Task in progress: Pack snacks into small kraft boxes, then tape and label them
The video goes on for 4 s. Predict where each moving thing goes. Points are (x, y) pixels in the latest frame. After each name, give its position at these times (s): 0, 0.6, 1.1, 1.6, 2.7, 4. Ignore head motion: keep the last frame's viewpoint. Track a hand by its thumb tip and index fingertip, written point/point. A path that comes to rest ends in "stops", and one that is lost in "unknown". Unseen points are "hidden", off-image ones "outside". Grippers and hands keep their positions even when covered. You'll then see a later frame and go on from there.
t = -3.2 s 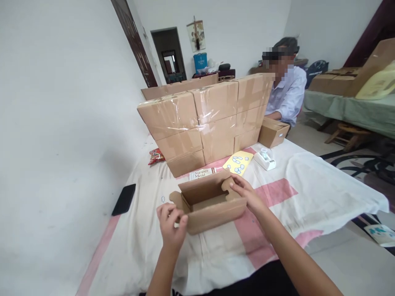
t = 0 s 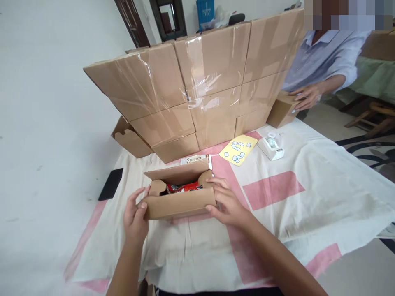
small kraft box: (180, 194) (189, 190) (187, 193) (190, 202) (188, 189) (186, 192)
white Super Meal snack packet: (195, 160) (195, 160) (195, 160) (192, 169) (82, 158) (105, 162)
left hand: (150, 205)/(148, 190) (160, 198)/(171, 189) (195, 209)/(194, 189) (198, 223)/(198, 207) (196, 200)/(196, 190) (189, 206)/(194, 192)
right hand: (206, 211)/(202, 195) (213, 191)/(210, 174) (217, 200)/(211, 187) (198, 165)/(197, 158) (105, 150)/(114, 147) unknown

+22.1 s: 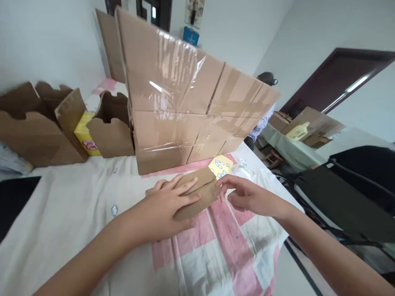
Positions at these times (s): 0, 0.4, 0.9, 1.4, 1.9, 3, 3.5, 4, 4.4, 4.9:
small kraft box: (191, 194) (199, 239) stops
strip of clear tape: (219, 188) (209, 199) (206, 208) (197, 212) (196, 212) (200, 207) (202, 208) (203, 206) (204, 208) (200, 208)
left hand: (199, 219)/(204, 197) (224, 265)/(215, 219) (220, 261)/(214, 218) (218, 261)/(212, 221) (216, 260)/(211, 221) (217, 258)/(213, 226) (216, 261)/(213, 224) stops
right hand: (228, 199)/(217, 187) (217, 204)/(198, 182) (225, 221)/(192, 189) (202, 215)/(186, 176) (201, 213)/(186, 174) (202, 210)/(199, 198) (206, 215)/(201, 203) (203, 213)/(203, 199) (205, 215)/(199, 199) (203, 215)/(200, 204)

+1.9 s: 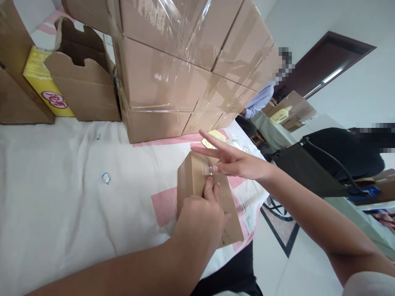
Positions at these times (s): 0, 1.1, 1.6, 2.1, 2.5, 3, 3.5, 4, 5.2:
small kraft box: (207, 199) (207, 200) (208, 199) (208, 199) (207, 200) (207, 200) (207, 199) (209, 198) (229, 202)
strip of clear tape: (209, 170) (209, 168) (209, 171) (210, 169) (210, 170) (206, 171) (210, 170) (209, 170) (222, 167)
left hand: (222, 213)/(215, 183) (223, 211)/(216, 187) (222, 213)/(216, 186) (222, 214)/(215, 186) (224, 212)/(216, 183) (223, 212)/(216, 184) (220, 212)/(216, 187) (220, 211)/(214, 185) (219, 187)/(215, 167)
right hand: (213, 171)/(196, 134) (211, 171)/(207, 160) (213, 176)/(207, 167) (210, 175)/(209, 163) (211, 177)/(204, 163) (209, 177)/(207, 168) (208, 176)/(219, 162) (210, 181)/(215, 163) (228, 171)/(221, 154)

